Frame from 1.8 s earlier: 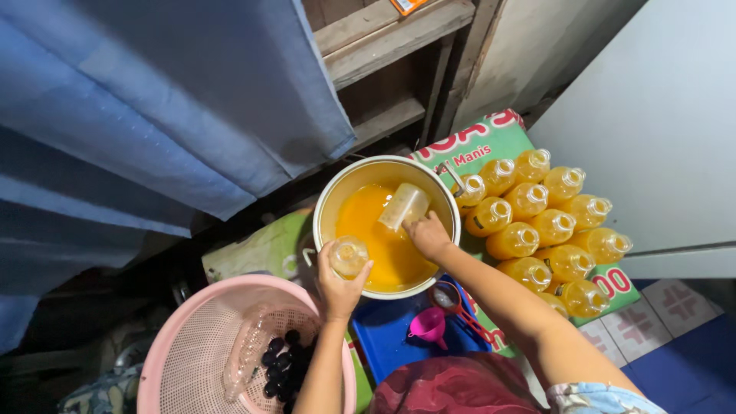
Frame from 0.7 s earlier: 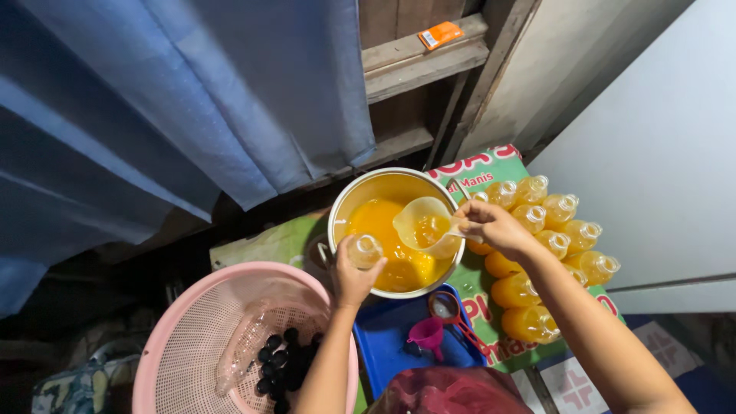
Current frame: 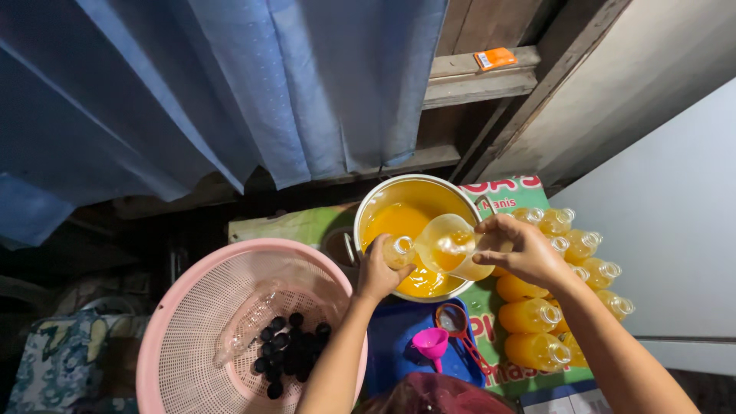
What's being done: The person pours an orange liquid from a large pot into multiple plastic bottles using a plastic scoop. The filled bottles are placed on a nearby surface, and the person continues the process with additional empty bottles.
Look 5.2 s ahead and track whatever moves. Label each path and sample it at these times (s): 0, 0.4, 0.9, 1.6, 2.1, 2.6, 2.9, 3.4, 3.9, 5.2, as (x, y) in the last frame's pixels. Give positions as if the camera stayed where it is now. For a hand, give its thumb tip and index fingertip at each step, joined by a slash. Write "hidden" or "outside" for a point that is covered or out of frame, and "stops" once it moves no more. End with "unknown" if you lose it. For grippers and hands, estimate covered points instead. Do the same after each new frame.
right hand: (475, 257)/(478, 234) (470, 255)/(472, 230) (462, 258)/(463, 231) (462, 259)/(460, 233) stops

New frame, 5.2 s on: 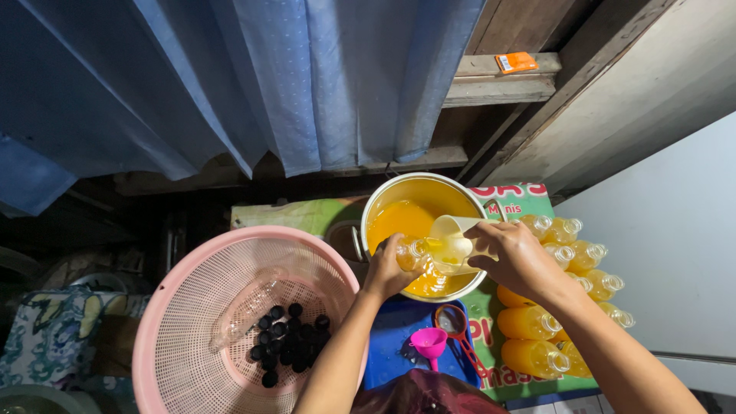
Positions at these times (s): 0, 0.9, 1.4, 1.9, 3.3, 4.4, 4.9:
right hand: (472, 262)/(468, 235) (472, 263)/(467, 236) (471, 263)/(466, 236) (470, 264)/(463, 236) (468, 265)/(459, 239) (461, 267)/(451, 243) (459, 266)/(447, 241)

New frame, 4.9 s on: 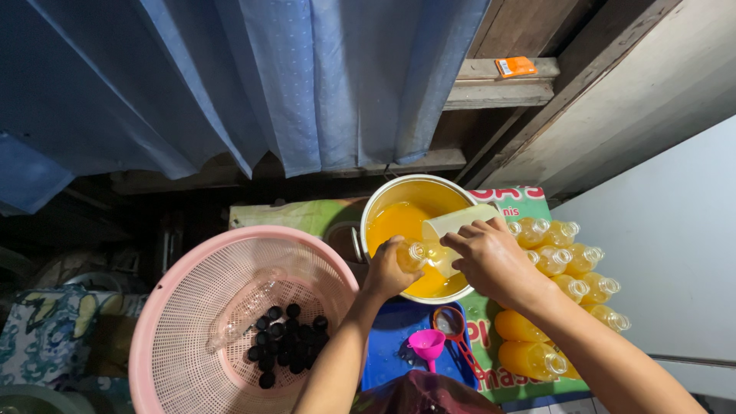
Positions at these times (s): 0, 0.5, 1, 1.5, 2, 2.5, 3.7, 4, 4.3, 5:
translucent plastic measuring cup: (458, 235) (456, 233) (440, 237) (417, 275) (456, 245) (468, 248) (455, 250) stops
clear plastic bottle: (411, 256) (401, 250) (396, 248) (396, 249) (398, 247) (403, 251) (409, 258) stops
left hand: (423, 271)/(402, 237) (418, 263)/(392, 232) (413, 261)/(389, 231) (413, 261)/(389, 231) (415, 259)/(389, 230) (419, 269)/(396, 234) (421, 275)/(400, 238) stops
right hand: (457, 268)/(445, 243) (462, 240)/(465, 220) (442, 259)/(437, 255) (433, 278)/(430, 276) (482, 248)/(479, 243) (488, 257)/(489, 232) (472, 264)/(468, 235) stops

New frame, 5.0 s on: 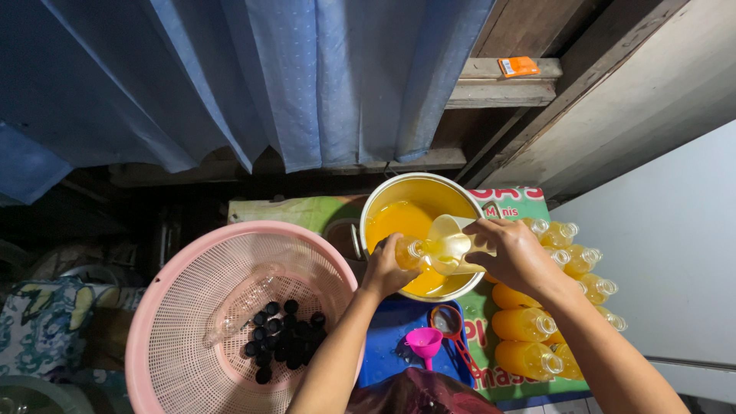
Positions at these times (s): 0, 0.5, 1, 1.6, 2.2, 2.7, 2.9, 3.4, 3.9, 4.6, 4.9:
right hand: (469, 257)/(466, 231) (468, 259)/(465, 232) (468, 260)/(464, 232) (467, 260)/(461, 233) (467, 261)/(460, 234) (466, 260)/(459, 234) (465, 261)/(459, 235) (462, 261)/(454, 234) (456, 264)/(447, 238) (437, 263)/(423, 237) (458, 251)/(459, 224)

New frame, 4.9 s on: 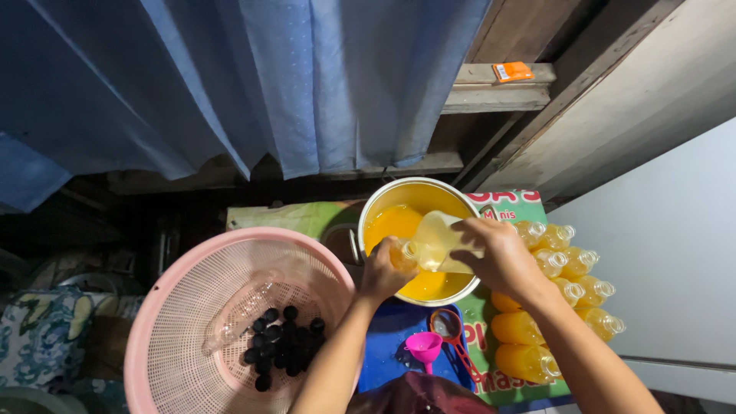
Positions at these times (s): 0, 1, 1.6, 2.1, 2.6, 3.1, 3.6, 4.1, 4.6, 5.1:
translucent plastic measuring cup: (445, 243) (501, 258) (575, 238) (586, 237) (546, 241) (500, 227) (414, 256) (396, 244) (394, 238) (383, 238)
clear plastic bottle: (403, 255) (394, 262) (485, 319) (513, 299) (499, 295) (496, 300) stops
large metal pot: (420, 241) (420, 241) (420, 241) (420, 241) (420, 241) (420, 241) (420, 241) (403, 240) (399, 238) (389, 239)
left hand: (417, 266)/(401, 243) (411, 273)/(390, 242) (503, 342)/(486, 299) (522, 318)/(507, 281) (510, 314)/(493, 273) (474, 294)/(475, 285) (423, 285)/(425, 287) (398, 267)/(395, 276) (397, 262)/(390, 270) (397, 263)/(390, 265)
right hand: (455, 256)/(455, 229) (530, 279)/(539, 262) (611, 272)/(623, 252) (630, 274)/(638, 250) (601, 271)/(592, 255) (515, 273)/(515, 259) (430, 297)/(435, 285) (429, 286)/(425, 294) (414, 291)/(407, 286) (406, 293)/(401, 285)

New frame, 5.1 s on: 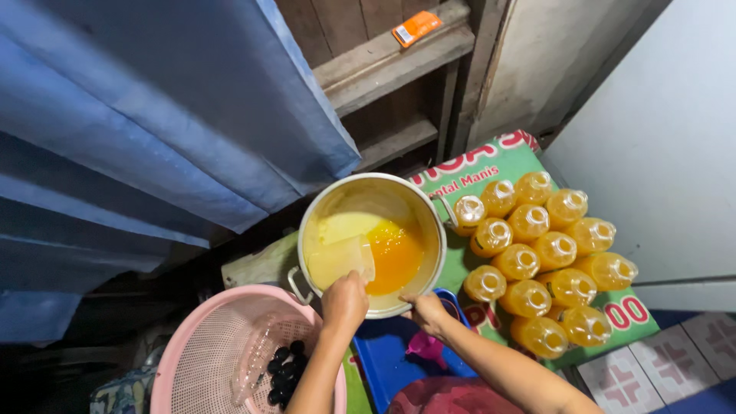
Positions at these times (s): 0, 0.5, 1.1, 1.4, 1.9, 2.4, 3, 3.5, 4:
translucent plastic measuring cup: (342, 262) (358, 261) (384, 269) (381, 276) (381, 293) (420, 292) (458, 282) (464, 278) (467, 281)
large metal pot: (371, 245) (368, 246) (367, 247) (368, 247) (366, 247) (363, 250) (358, 247) (353, 248) (352, 250)
left hand: (362, 282)/(358, 285) (378, 277)/(379, 278) (373, 275)/(377, 280) (367, 286)/(371, 293) (363, 301)/(365, 309) (400, 293)/(394, 307) (445, 276)/(431, 280) (456, 274)/(443, 273) (462, 277)/(451, 271)

